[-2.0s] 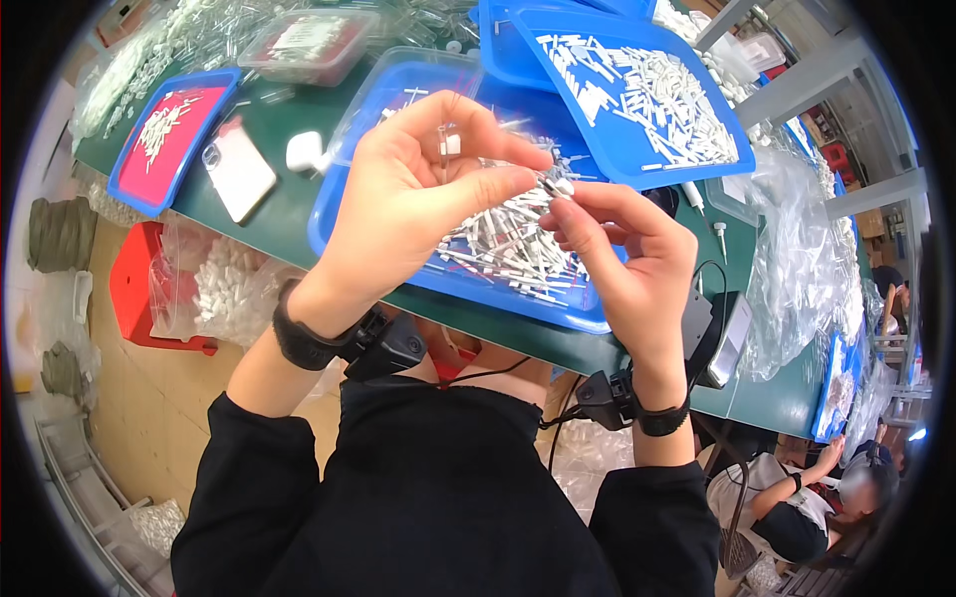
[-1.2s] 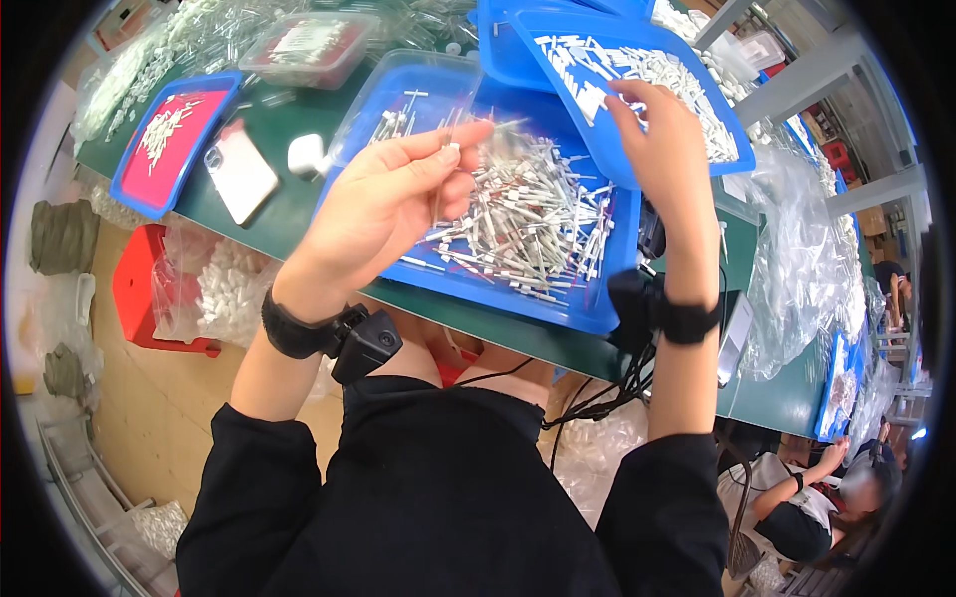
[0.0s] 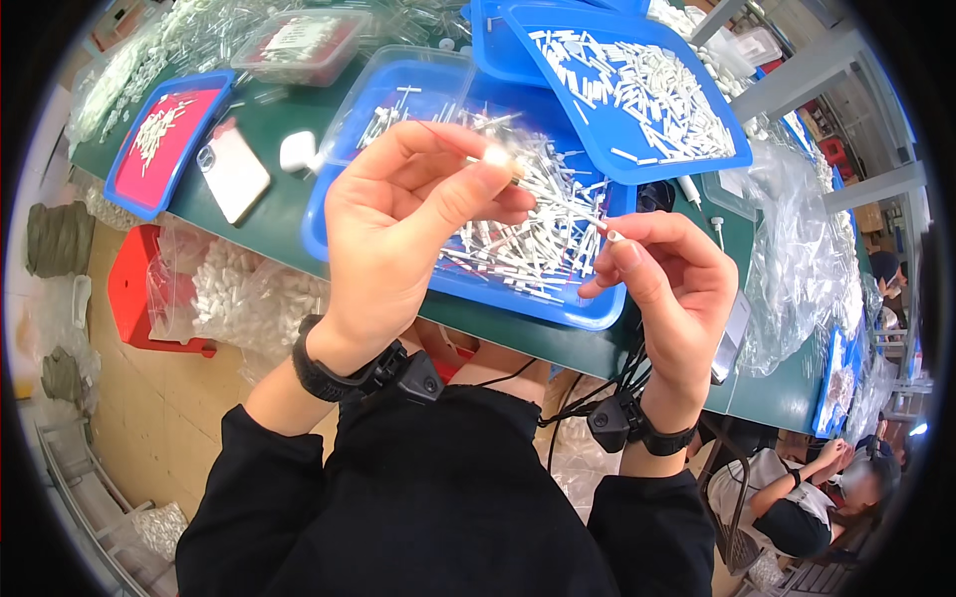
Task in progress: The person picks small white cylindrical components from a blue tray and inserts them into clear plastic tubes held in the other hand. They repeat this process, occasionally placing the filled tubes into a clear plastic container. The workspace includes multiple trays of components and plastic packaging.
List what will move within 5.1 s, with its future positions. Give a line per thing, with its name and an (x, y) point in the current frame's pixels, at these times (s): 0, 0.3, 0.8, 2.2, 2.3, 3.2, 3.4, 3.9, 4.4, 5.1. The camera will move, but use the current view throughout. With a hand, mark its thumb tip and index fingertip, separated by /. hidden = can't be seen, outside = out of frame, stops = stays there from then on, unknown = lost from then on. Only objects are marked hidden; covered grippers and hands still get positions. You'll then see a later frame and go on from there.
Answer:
thin rod with white cap: (532, 182) (545, 204) (542, 204) (590, 201) (600, 205) hidden hidden hidden hidden hidden
thin rod with white cap: hidden hidden hidden hidden hidden hidden (543, 185) (565, 219) (577, 238) (581, 245)
small white sleeve: hidden hidden hidden hidden hidden (635, 123) (609, 196) (610, 232) (627, 253) (603, 247)
left hand: (482, 169)/(489, 145) (495, 193)/(492, 168) (493, 202)/(485, 173) (493, 206)/(505, 170) (444, 128)/(435, 122) (433, 131)/(448, 125) (478, 181)/(500, 165) (515, 209)/(535, 196) (518, 229)/(538, 214) (526, 261)/(558, 226)
right hand: (611, 249)/(601, 226) (610, 244)/(600, 221) (609, 249)/(597, 228) (605, 224)/(617, 220) (614, 228)/(627, 223) (637, 106)/(640, 96) (615, 204)/(602, 183) (613, 241)/(610, 217) (633, 268)/(612, 242) (607, 253)/(615, 243)

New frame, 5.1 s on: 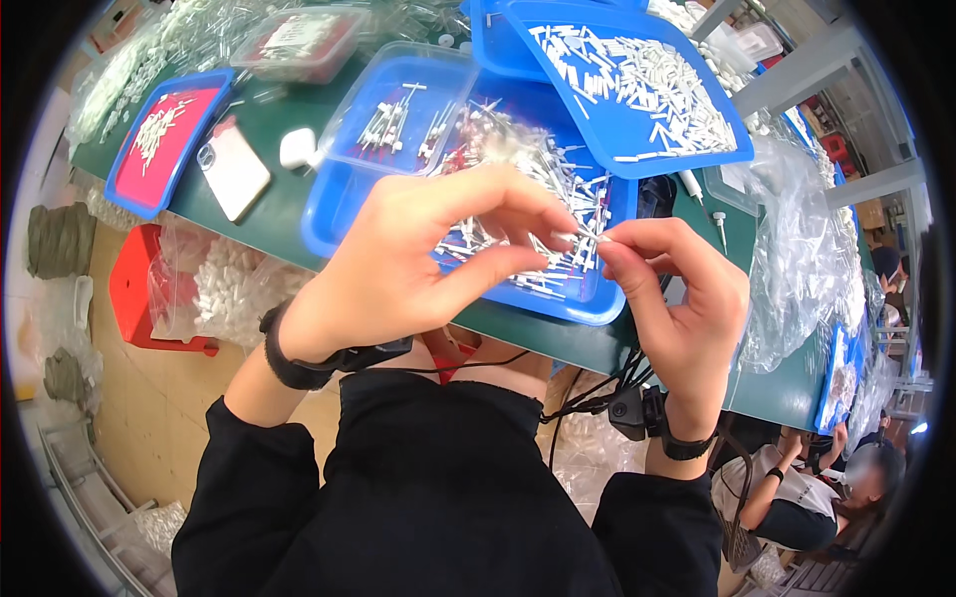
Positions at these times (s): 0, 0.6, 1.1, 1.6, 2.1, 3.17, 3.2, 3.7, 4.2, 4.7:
thin rod with white cap: (580, 239) (573, 259) (555, 238) hidden hidden hidden hidden hidden hidden hidden
small white sleeve: (602, 240) (593, 263) hidden hidden hidden hidden hidden hidden hidden hidden
thin rod with white cap: hidden hidden hidden hidden hidden (568, 182) (569, 188) (575, 219) (578, 237) (561, 241)
small white sleeve: hidden hidden hidden hidden hidden (625, 189) (626, 193) (617, 229) (599, 237) (581, 245)
left hand: (524, 255)/(557, 219) (527, 258)/(546, 244) (520, 241)/(539, 192) (419, 133)/(397, 131) (423, 123)/(410, 122) (499, 187)/(531, 164) (500, 191)/(535, 167) (483, 212)/(535, 197) (515, 232)/(565, 218) (530, 230)/(560, 217)
right hand: (606, 246)/(614, 237) (585, 270)/(601, 257) (567, 249)/(579, 238) (666, 133)/(678, 144) (659, 129)/(657, 120) (627, 198)/(618, 169) (629, 204)/(620, 174) (626, 241)/(618, 209) (594, 247)/(593, 220) (583, 248)/(598, 239)

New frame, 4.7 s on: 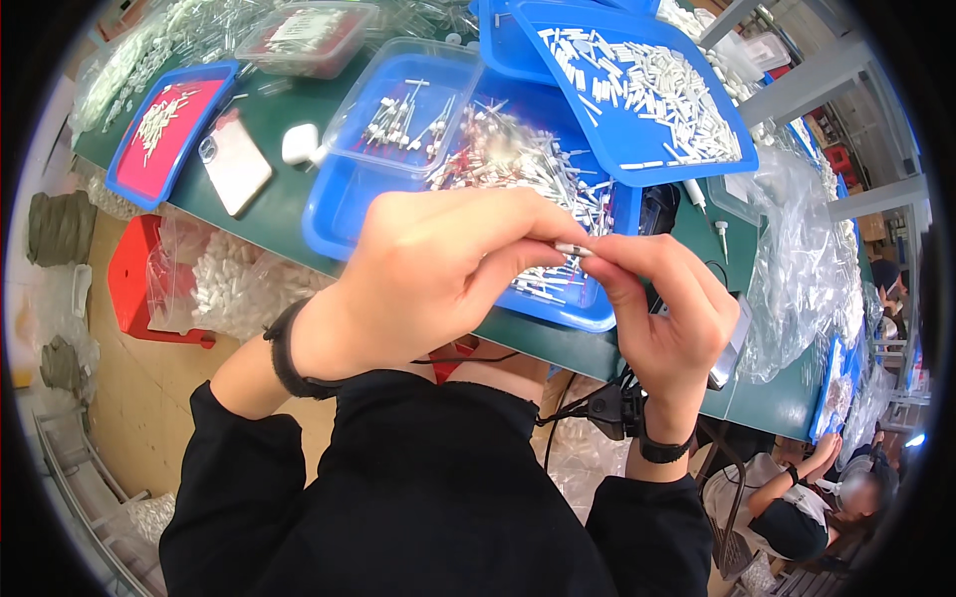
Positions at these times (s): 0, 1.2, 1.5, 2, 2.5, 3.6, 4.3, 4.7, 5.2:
thin rod with white cap: hidden (438, 92) (447, 77) (569, 222) (582, 225) (596, 255) (587, 243) (591, 251) (587, 261)
small white sleeve: hidden hidden hidden (639, 208) (641, 250) (661, 274) (606, 260) (608, 259) (604, 276)
left hand: (537, 237)/(568, 225) (414, 119)/(403, 119) (428, 98)/(450, 86) (519, 185)/(541, 196) (532, 192)/(548, 200) (543, 232)/(553, 230) (550, 230)/(544, 207) (566, 243)/(557, 224) (556, 263)/(528, 258)
right hand: (589, 257)/(605, 248) (596, 117)/(601, 108) (600, 115)/(610, 112) (641, 218)/(631, 193) (645, 261)/(638, 234) (634, 277)/(633, 260) (593, 270)/(600, 252) (604, 263)/(611, 254) (587, 279)/(611, 271)

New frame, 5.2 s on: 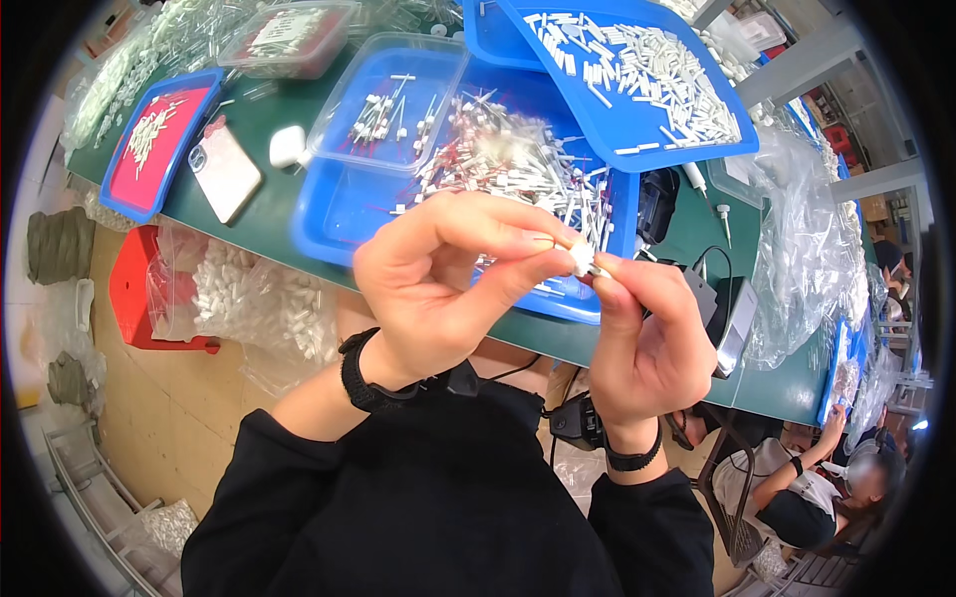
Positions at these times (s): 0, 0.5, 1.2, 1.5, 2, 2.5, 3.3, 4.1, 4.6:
thin rod with white cap: (581, 257) (553, 238) hidden hidden hidden hidden hidden hidden hidden
small white sleeve: (600, 272) (575, 259) hidden hidden hidden hidden hidden hidden hidden
thin rod with white cap: hidden hidden hidden (421, 74) (554, 140) (582, 185) (574, 240) (565, 256) hidden
small white sleeve: hidden hidden hidden (632, 70) (595, 143) (617, 195) (590, 248) (580, 258) hidden
left hand: (548, 260)/(516, 256) (523, 244)/(503, 230) (431, 120)/(417, 118) (405, 90)/(388, 84) (491, 155)/(528, 125) (483, 183)/(554, 163) (506, 249)/(566, 208) (496, 256)/(543, 251) (452, 119)/(458, 91)
right hand: (583, 274)/(607, 266) (546, 266)/(578, 231) (607, 92)/(615, 96) (636, 76)/(642, 70) (602, 166)/(598, 142) (634, 208)/(633, 184) (595, 267)/(589, 240) (573, 264)/(580, 249) (649, 113)/(655, 101)

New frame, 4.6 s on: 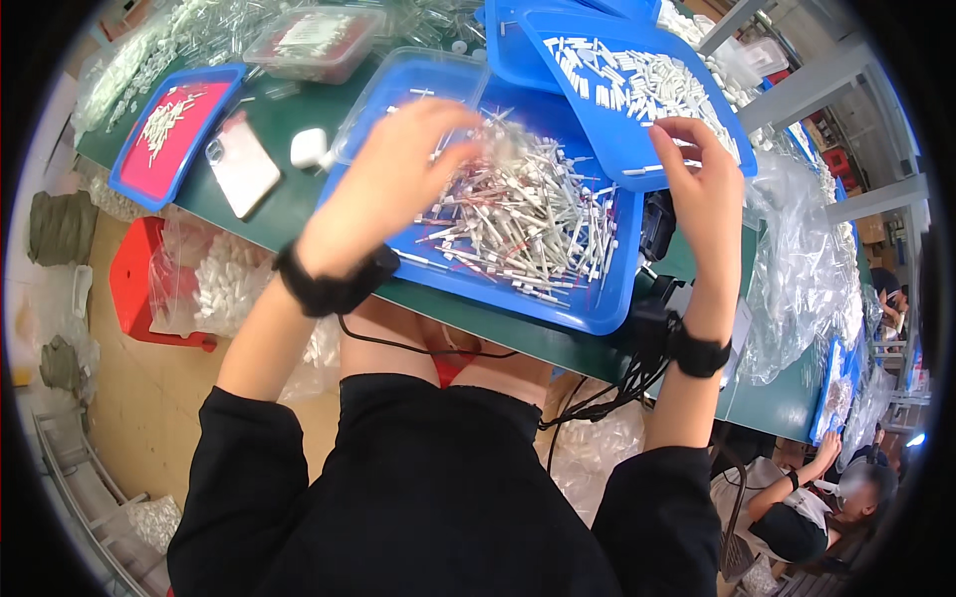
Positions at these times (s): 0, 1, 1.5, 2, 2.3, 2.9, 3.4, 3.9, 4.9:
thin rod with white cap: hidden (457, 94) (545, 171) (583, 225) (585, 255) (560, 274) hidden hidden hidden
small white sleeve: hidden (606, 105) (647, 108) (666, 243) (660, 262) hidden hidden hidden hidden
left hand: (475, 134)/(482, 108) (425, 111)/(444, 104) (462, 175)/(481, 154) (475, 212)/(499, 200) (464, 235)/(501, 222) (510, 264)/(532, 248) (447, 110)/(439, 98) (432, 150)/(422, 143) (460, 130)/(484, 108)
right hand: (655, 137)/(661, 126) (606, 108)/(607, 100) (641, 117)/(634, 101) (649, 261)/(652, 226) (644, 281)/(642, 245) (577, 281)/(585, 255) (654, 146)/(667, 125) (627, 132)/(628, 128) (654, 181)/(651, 158)

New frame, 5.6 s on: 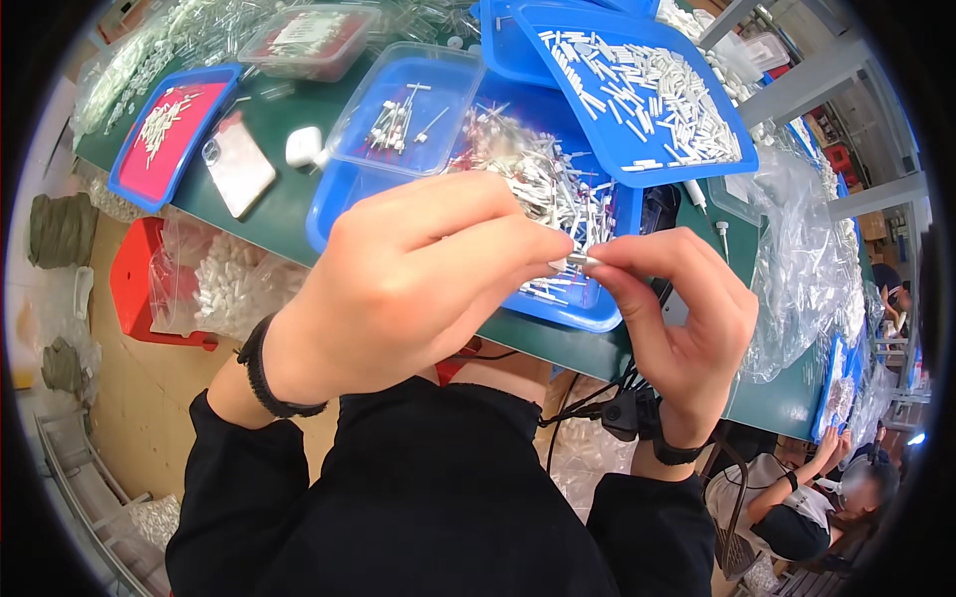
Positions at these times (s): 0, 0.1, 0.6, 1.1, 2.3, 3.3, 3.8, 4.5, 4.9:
thin rod with white cap: (565, 261) (568, 264) (554, 226) hidden hidden hidden hidden hidden hidden
small white sleeve: (590, 261) (590, 266) (578, 231) hidden hidden hidden hidden hidden hidden
thin rod with white cap: hidden hidden hidden hidden (550, 212) (549, 247) (549, 251) (540, 255) (517, 175)
small white sleeve: hidden hidden hidden hidden (623, 238) (573, 253) (566, 257) (564, 261) (526, 182)
left hand: (519, 253)/(564, 237) (517, 257)/(559, 238) (507, 231)/(531, 208) (423, 135)/(411, 127) (493, 188)/(505, 183) (508, 239)/(523, 228) (514, 243)/(538, 234) (499, 242)/(520, 236) (498, 174)/(512, 165)
right hand: (602, 267)/(612, 256) (595, 268)/(611, 257) (570, 235)/(595, 175) (618, 135)/(622, 117) (624, 250)/(615, 225) (579, 257)/(582, 241) (563, 263)/(578, 253) (547, 263)/(565, 215) (535, 195)/(534, 175)

